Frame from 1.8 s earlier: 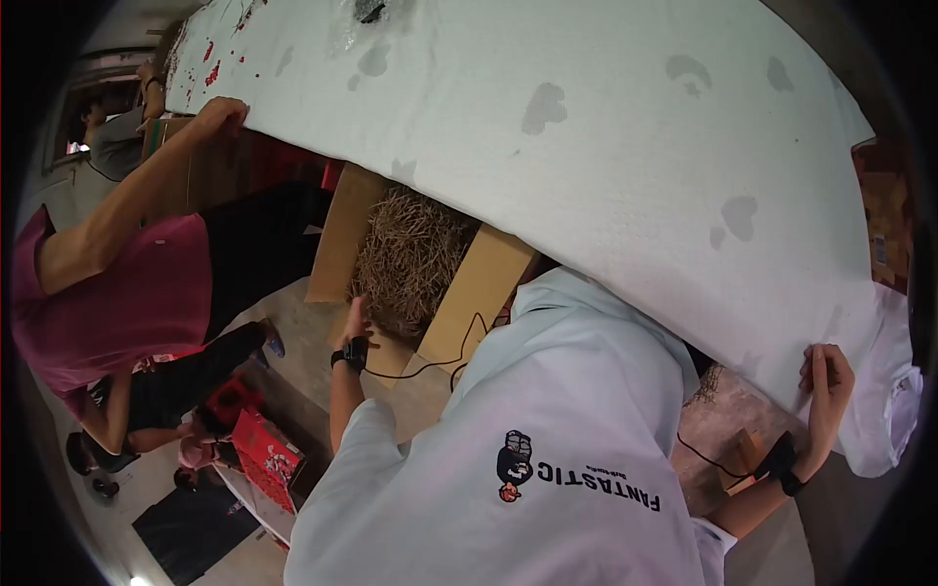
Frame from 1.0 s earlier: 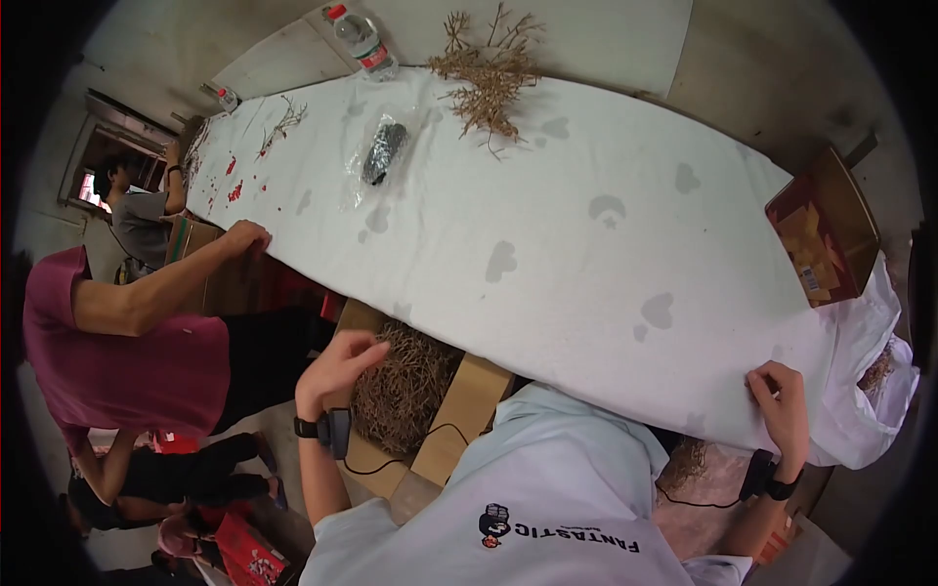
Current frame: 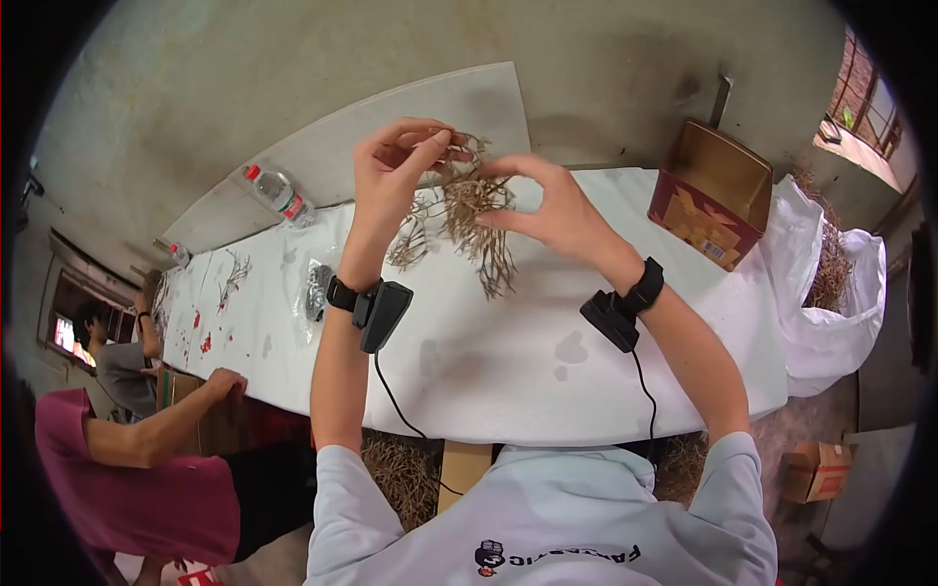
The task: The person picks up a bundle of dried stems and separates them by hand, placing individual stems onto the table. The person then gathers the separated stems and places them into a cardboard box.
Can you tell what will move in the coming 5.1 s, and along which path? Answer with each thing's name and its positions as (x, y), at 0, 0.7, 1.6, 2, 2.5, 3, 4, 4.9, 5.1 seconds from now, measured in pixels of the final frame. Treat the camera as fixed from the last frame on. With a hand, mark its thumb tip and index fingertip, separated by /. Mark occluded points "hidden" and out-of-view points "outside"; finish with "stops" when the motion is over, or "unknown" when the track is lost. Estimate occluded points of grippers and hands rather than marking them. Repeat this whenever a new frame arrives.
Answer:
tangled bundle of dried stems: (476, 212) (525, 213) (643, 172) (663, 197) (668, 196) (666, 260) (642, 287) (641, 286) (651, 283)
left hand: (440, 132)/(450, 128) (510, 118)/(529, 119) (521, 138)/(529, 155) (485, 121)/(498, 132) (579, 191)/(582, 186) (554, 232)/(558, 223) (606, 282)/(599, 280) (615, 244)/(615, 239) (616, 246)/(615, 239)
right hand: (495, 209)/(493, 147) (513, 159)/(498, 154) (681, 129)/(667, 126) (701, 153)/(685, 151) (692, 151)/(688, 174) (675, 230)/(678, 217) (633, 311)/(639, 274) (633, 264)/(639, 252) (641, 256)/(651, 245)

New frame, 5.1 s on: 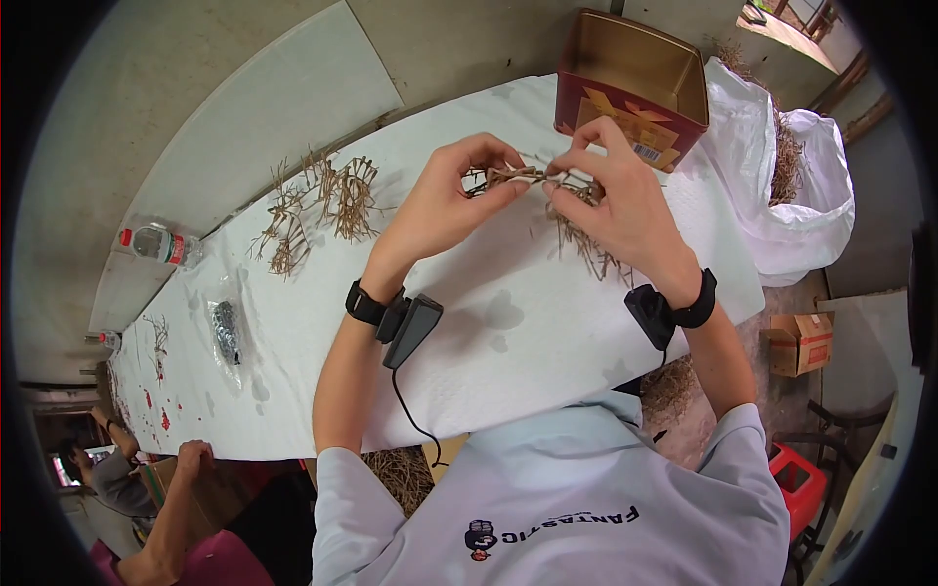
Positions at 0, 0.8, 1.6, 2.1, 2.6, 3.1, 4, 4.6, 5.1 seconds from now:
tangled bundle of dried stems: (579, 217) (571, 241) (607, 216) (585, 236) (591, 223) (598, 226) (598, 264) (589, 258) (585, 220)
bunch of aligned dried stems: hidden (487, 188) (487, 220) (435, 160) (457, 167) (511, 207) (505, 200) (394, 141) (485, 193)
left hand: (521, 183)/(517, 173) (519, 204)/(494, 208) (491, 182)/(469, 204) (493, 149)/(470, 184) (512, 191)/(463, 206) (520, 213)/(516, 207) (485, 204)/(497, 193) (414, 135)/(423, 156) (531, 239)/(486, 211)
right hand: (558, 186)/(568, 169) (532, 203)/(548, 204) (539, 263)/(550, 255) (589, 172)/(580, 195) (592, 150)/(576, 169) (587, 158)/(579, 182) (570, 216)/(567, 220) (591, 168)/(576, 191) (599, 143)/(581, 161)

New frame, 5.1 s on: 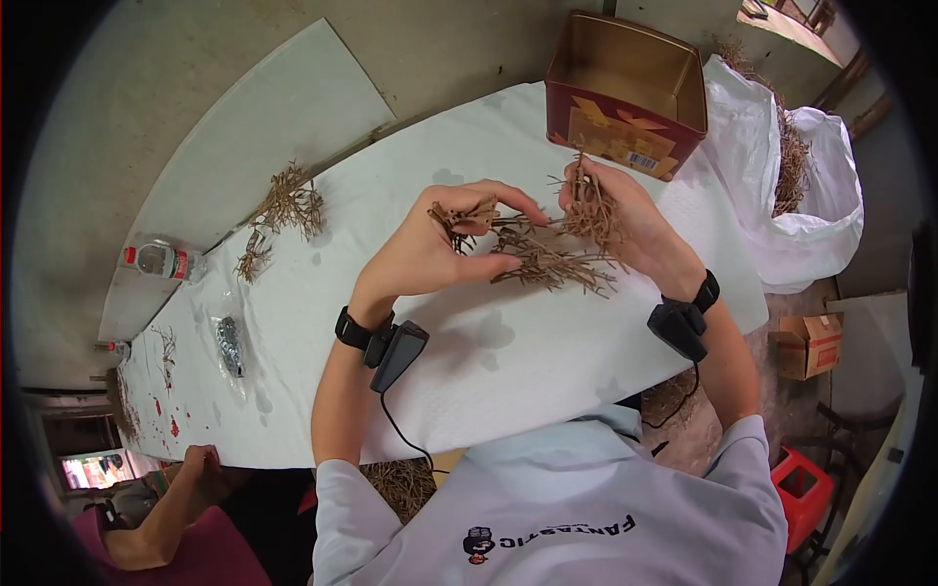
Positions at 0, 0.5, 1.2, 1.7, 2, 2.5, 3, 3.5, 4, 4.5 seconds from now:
tangled bundle of dried stems: (575, 237) (585, 225) (552, 210) (548, 230) (541, 224) (567, 212) (556, 248) (555, 248) (562, 271) (559, 313)
bunch of aligned dried stems: (463, 220) (464, 196) (420, 177) (446, 199) (411, 177) (463, 209) (424, 178) (453, 199) (493, 217) (477, 207)
left hand: (513, 264)/(464, 239) (519, 222)/(514, 205) (480, 176)/(449, 187) (510, 201)/(483, 205) (479, 174)/(427, 193) (524, 227)/(474, 231) (491, 186)/(459, 206) (512, 221)/(484, 214) (517, 249)/(493, 236) (472, 221)/(472, 208)
right hand: (589, 156)/(570, 175) (607, 148)/(588, 167) (630, 155)/(618, 171) (552, 202)/(546, 182) (567, 188)/(564, 171) (610, 137)/(606, 130) (544, 186)/(551, 168) (544, 217)/(549, 202) (544, 245)/(550, 244) (547, 263)/(553, 268)

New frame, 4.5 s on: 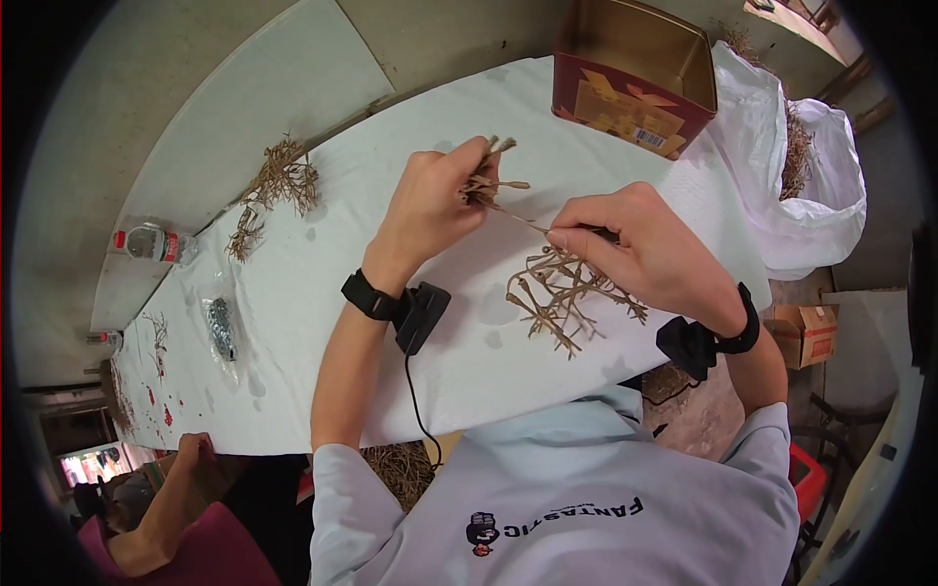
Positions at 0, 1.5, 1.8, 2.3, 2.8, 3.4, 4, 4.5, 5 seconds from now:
tangled bundle of dried stems: (572, 286) (563, 246) (550, 236) (541, 241) (556, 243) (541, 252) (567, 254) (603, 302) (554, 211)
bunch of aligned dried stems: (484, 176) (507, 184) (504, 185) (498, 176) (489, 176) (515, 178) (510, 195) (311, 142) (425, 152)
left hand: (478, 191)/(479, 176) (547, 221)/(531, 194) (525, 193)/(516, 187) (488, 189)/(493, 179) (534, 191)/(514, 186) (486, 203)/(503, 178) (488, 191)/(503, 178) (335, 135)/(339, 128) (468, 155)/(444, 164)
right hand: (560, 233)/(565, 239) (568, 209)/(573, 205) (573, 198)/(566, 183) (545, 211)/(537, 204) (556, 204)/(545, 193) (553, 212)/(537, 220) (556, 232)/(578, 251) (607, 266)/(616, 284) (590, 190)/(539, 179)

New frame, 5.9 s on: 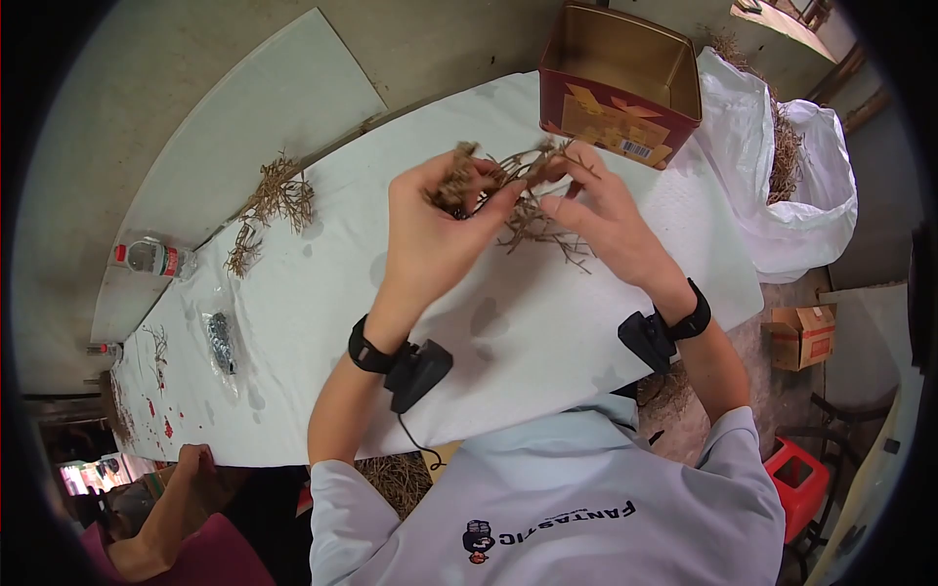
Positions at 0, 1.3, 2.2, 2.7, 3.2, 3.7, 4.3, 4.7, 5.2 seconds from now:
tangled bundle of dried stems: (542, 205) (570, 230) (564, 235) (552, 206) (566, 217) (580, 247) (622, 241) (589, 265) (568, 203)
bunch of aligned dried stems: (457, 183) (472, 194) (421, 174) (499, 198) (484, 201) (457, 203) (393, 155) (380, 150) (493, 205)
left hand: (511, 194)/(471, 205) (519, 225)/(485, 219) (479, 188)/(458, 185) (547, 234)/(512, 206) (523, 221)/(503, 207) (507, 230)/(486, 212) (385, 168)/(391, 149) (441, 156)/(419, 151) (527, 236)/(511, 221)
right hand: (547, 202)/(536, 172) (539, 237)/(569, 236) (539, 205)/(553, 205) (525, 185)/(556, 199) (545, 178)/(546, 201) (575, 229)/(558, 226) (602, 279)/(583, 274) (605, 163)/(575, 169) (601, 118)/(573, 117)

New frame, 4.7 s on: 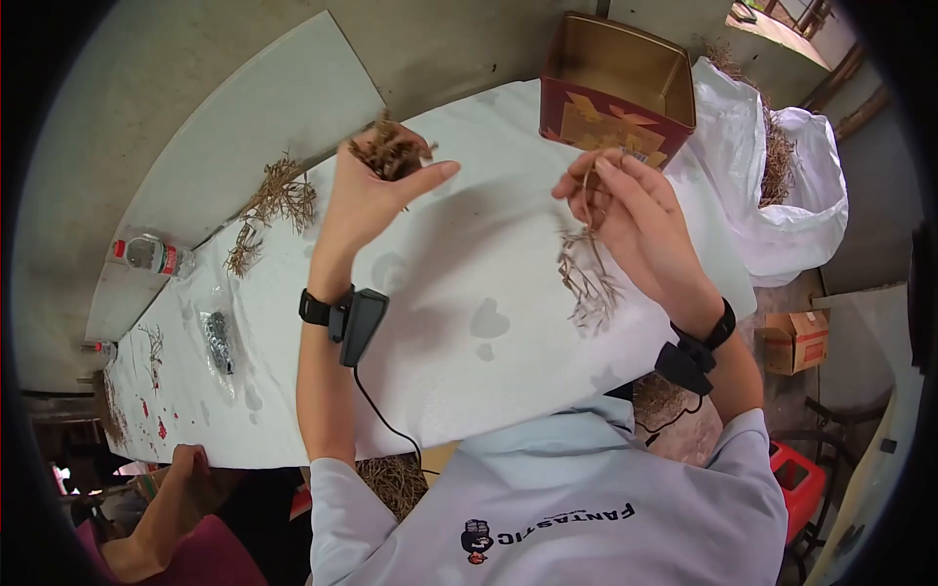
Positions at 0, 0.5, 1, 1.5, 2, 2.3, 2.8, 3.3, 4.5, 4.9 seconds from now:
tangled bundle of dried stems: (589, 264) (568, 205) (557, 223) (559, 245) (540, 175) (538, 166) (552, 187) (557, 199) (569, 194) (572, 199)
bunch of aligned dried stems: (388, 151) (495, 207) (456, 199) (441, 177) (492, 204) (462, 191) (462, 191) (462, 190) (487, 197) (470, 197)
left hand: (447, 159)/(426, 153) (528, 238)/(513, 223) (507, 236)/(470, 223) (497, 202)/(465, 198) (538, 212)/(511, 195) (508, 192)/(484, 194) (510, 202)/(482, 198) (501, 205)/(484, 203) (545, 219)/(508, 201) (514, 209)/(485, 195)
right hand: (605, 166)/(576, 172) (600, 125)/(573, 123) (609, 167)/(602, 150) (547, 214)/(536, 215) (554, 184)/(547, 189) (561, 183)/(555, 182) (550, 217)/(546, 190) (558, 202)/(558, 194) (576, 187)/(577, 178) (574, 194)/(582, 187)

